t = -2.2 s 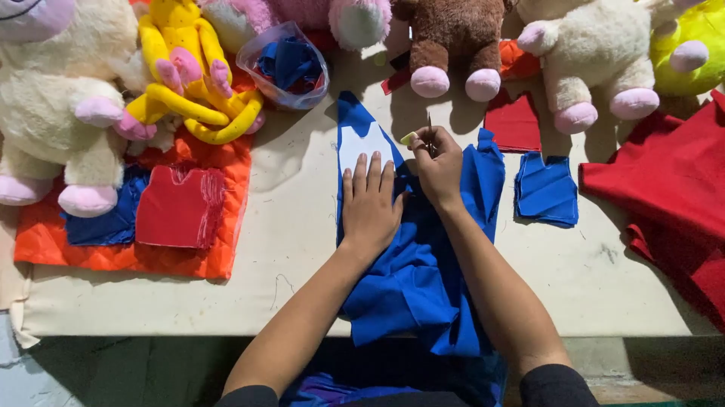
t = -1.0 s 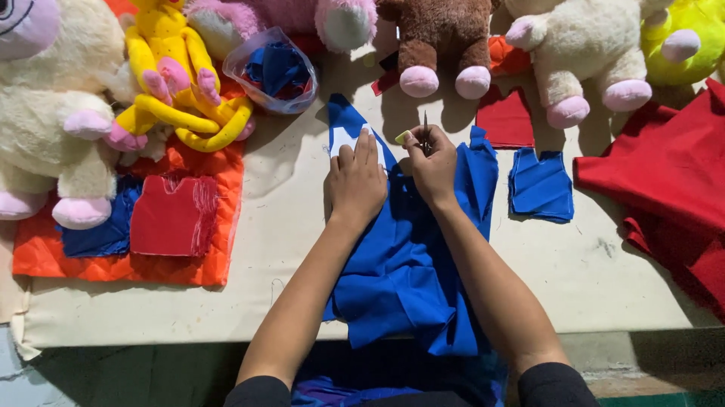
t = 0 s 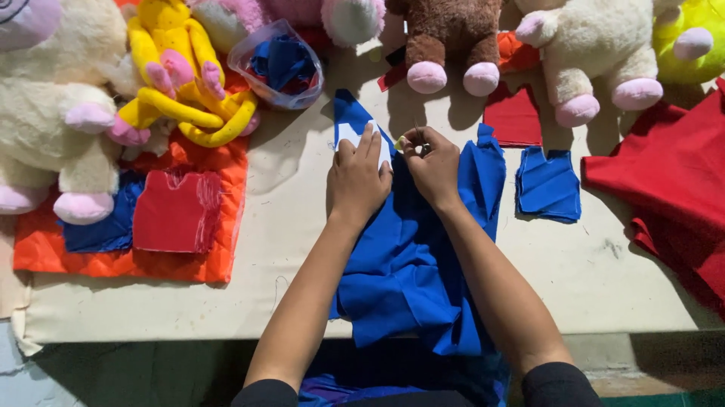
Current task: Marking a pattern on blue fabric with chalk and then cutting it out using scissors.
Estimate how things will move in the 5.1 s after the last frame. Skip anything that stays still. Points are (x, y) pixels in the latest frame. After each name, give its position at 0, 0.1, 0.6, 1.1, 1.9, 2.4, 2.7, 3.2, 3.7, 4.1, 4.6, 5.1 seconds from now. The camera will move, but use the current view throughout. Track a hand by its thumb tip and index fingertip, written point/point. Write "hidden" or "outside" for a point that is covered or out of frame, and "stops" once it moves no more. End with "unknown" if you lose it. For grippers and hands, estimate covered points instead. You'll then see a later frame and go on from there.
white paper pattern template: (361, 147) (362, 147) (361, 148) (361, 148) (363, 148) (361, 147) (359, 145) (354, 138) (356, 141) (359, 145) (356, 143) (348, 135)
yellow tailor's chalk: (400, 145) (401, 145) (401, 144) (401, 144) (404, 141) (398, 141) (388, 135) hidden hidden hidden hidden hidden
small dark scissors: (420, 138) (420, 138) (421, 138) (422, 137) (428, 134) (419, 133) (397, 124) (393, 132) (403, 129) (412, 129) (402, 132) (389, 117)
left hand: (385, 164)/(379, 137) (386, 165)/(380, 137) (386, 166)/(381, 139) (386, 164)/(381, 136) (381, 158)/(378, 141) (382, 159)/(377, 135) (375, 165)/(376, 137) (374, 162)/(377, 138) (381, 157)/(378, 135) (380, 154)/(376, 133) (381, 157)/(376, 134) (369, 159)/(377, 145)
right hand: (404, 140)/(404, 136) (405, 140)/(405, 136) (405, 142)/(405, 138) (407, 140)/(405, 136) (410, 137)/(408, 133) (403, 138)/(404, 135) (389, 129)/(393, 127) (385, 139)/(388, 130) (387, 132)/(394, 122) (393, 128)/(395, 119) (389, 136)/(394, 132) (383, 126)/(391, 126)

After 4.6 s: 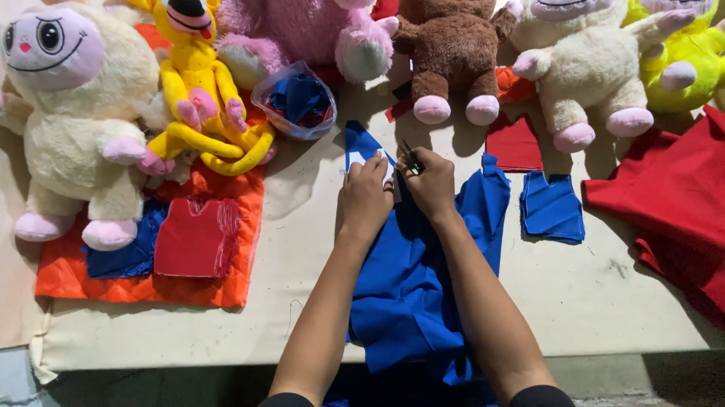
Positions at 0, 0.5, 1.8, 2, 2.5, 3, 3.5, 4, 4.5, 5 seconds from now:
small dark scissors: (410, 159) (398, 146) (401, 135) (398, 138) (390, 142) (392, 138) (379, 139) (371, 150) (380, 137) (366, 156)
left hand: (391, 183)/(386, 162) (380, 186)/(387, 172) (384, 186)/(390, 169) (386, 186)/(392, 173) (385, 187)/(391, 188) (385, 190)/(391, 197) (388, 192)/(390, 199) (386, 197)/(389, 208) (385, 199)/(386, 183) (390, 200)/(382, 187)
right hand: (398, 163)/(403, 160) (392, 154)/(400, 154) (390, 140)/(389, 133) (386, 140)/(387, 135) (385, 142)/(382, 136) (387, 135)/(382, 132) (391, 144)/(381, 138) (385, 146)/(379, 146) (388, 139)/(384, 140) (383, 147)/(378, 151)

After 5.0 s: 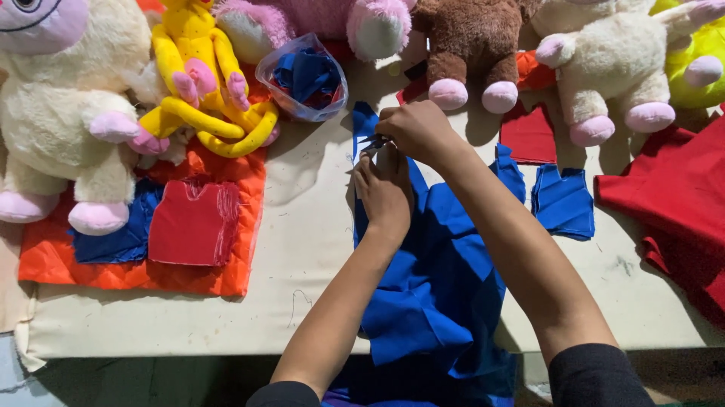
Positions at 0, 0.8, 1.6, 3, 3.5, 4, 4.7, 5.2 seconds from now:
white paper pattern template: (368, 156) (365, 151) (361, 162) (362, 162) (362, 163) (362, 177) (376, 159) (381, 162)
small dark scissors: (375, 141) (370, 130) (369, 113) (356, 130) (351, 146) (347, 163) (403, 114) (428, 150)
left hand: (402, 190)/(392, 176) (393, 178)/(392, 161) (399, 177)/(399, 153) (396, 182)/(399, 161) (398, 177)/(395, 170) (397, 182)/(394, 187) (397, 178)/(397, 145) (392, 169)/(399, 149)
right hand: (394, 132)/(388, 137) (385, 143)/(384, 141) (377, 125)/(376, 126) (372, 130)/(366, 129) (367, 123)/(362, 135) (360, 133)/(364, 148) (388, 124)/(393, 119) (418, 151)/(414, 143)

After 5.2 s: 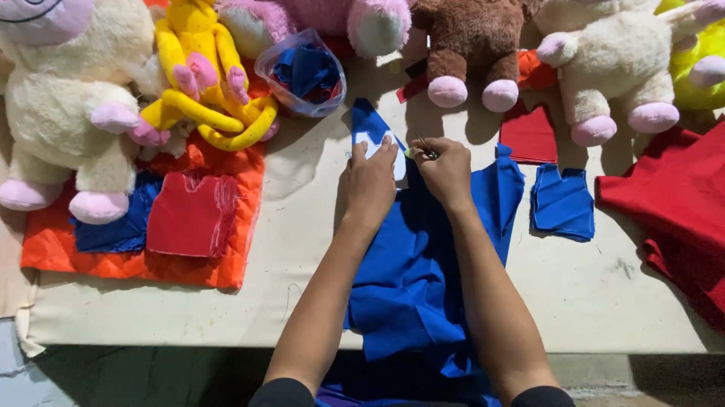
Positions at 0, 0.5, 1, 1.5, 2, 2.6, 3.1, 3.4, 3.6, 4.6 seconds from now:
yellow tailor's chalk: (408, 153) (410, 151) (413, 149) hidden hidden hidden hidden hidden (415, 167) hidden
small dark scissors: (426, 148) (417, 139) (429, 137) (409, 142) (420, 140) (406, 142) (405, 154) (409, 159) (427, 162) (414, 172)
left hand: (389, 167)/(397, 147) (392, 176)/(393, 150) (395, 172)/(396, 147) (393, 176)/(396, 151) (400, 172)/(392, 149) (391, 178)/(393, 153) (388, 175)/(391, 136) (390, 158)/(385, 148) (393, 178)/(386, 156) (399, 176)/(389, 161)
right hand: (416, 150)/(412, 141) (420, 143)/(416, 156) (424, 138)/(420, 137) (415, 145)/(413, 149) (420, 146)/(429, 157) (414, 148)/(418, 154) (417, 158)/(419, 167) (420, 167)/(416, 174) (422, 163)/(420, 163) (416, 180)/(422, 187)

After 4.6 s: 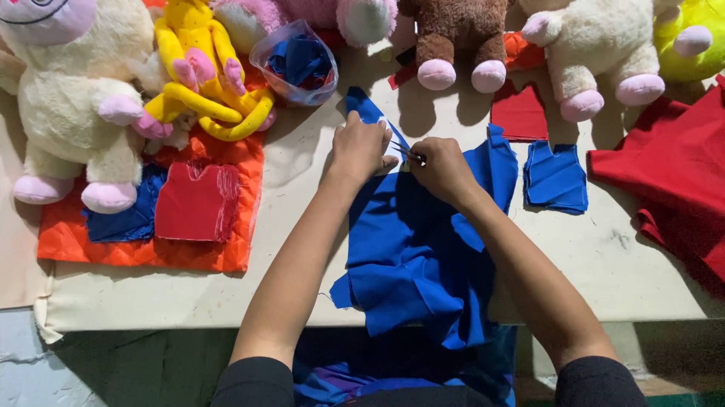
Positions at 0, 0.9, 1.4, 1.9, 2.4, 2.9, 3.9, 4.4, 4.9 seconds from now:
white paper pattern template: (378, 153) (380, 153) (381, 154) (381, 156) (380, 155) (385, 153) (382, 145) (378, 152) (356, 166)
small dark scissors: (408, 153) (414, 176) (407, 188) (397, 191) (376, 195) (352, 203) (348, 194) (373, 192) (443, 138)
left hand: (394, 158)/(384, 144) (387, 170)/(383, 142) (386, 170)/(382, 146) (386, 170)/(381, 149) (383, 167)/(378, 147) (383, 163)/(378, 140) (370, 145)/(377, 137) (372, 145)/(378, 136) (352, 142)/(354, 147)
right hand: (410, 160)/(417, 167) (417, 167)/(409, 163) (413, 172)/(406, 171) (405, 172)/(398, 170) (387, 177)/(375, 175) (364, 184)/(362, 188) (350, 178)/(358, 182) (377, 179)/(366, 174) (433, 119)/(429, 118)

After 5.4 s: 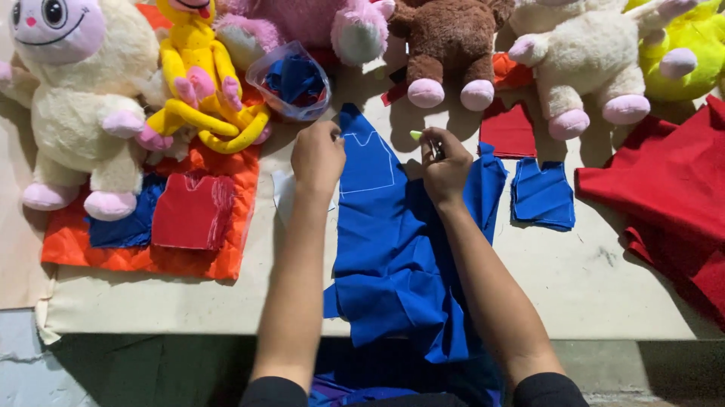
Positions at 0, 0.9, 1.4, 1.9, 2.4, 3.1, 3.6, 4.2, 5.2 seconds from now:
yellow tailor's chalk: (416, 136) (426, 136) stops
small dark scissors: (435, 150) (416, 157) (421, 147) (428, 145) (429, 144) (429, 145) (424, 137) (410, 150) (416, 165)
left hand: (339, 141)/(338, 135) (357, 139)/(371, 134) (374, 139)/(377, 115) (388, 154)/(387, 124) (385, 152)/(384, 121) (397, 155)/(402, 138) (390, 144)/(381, 119) (391, 147)/(378, 115) (387, 142)/(380, 121)
right hand: (424, 134)/(422, 135) (400, 149)/(408, 148) (398, 146)/(397, 147) (399, 146)/(400, 145) (395, 142)/(395, 131) (405, 150)/(407, 144) (426, 132)/(409, 134) (418, 140)/(405, 143) (411, 143)/(400, 140)

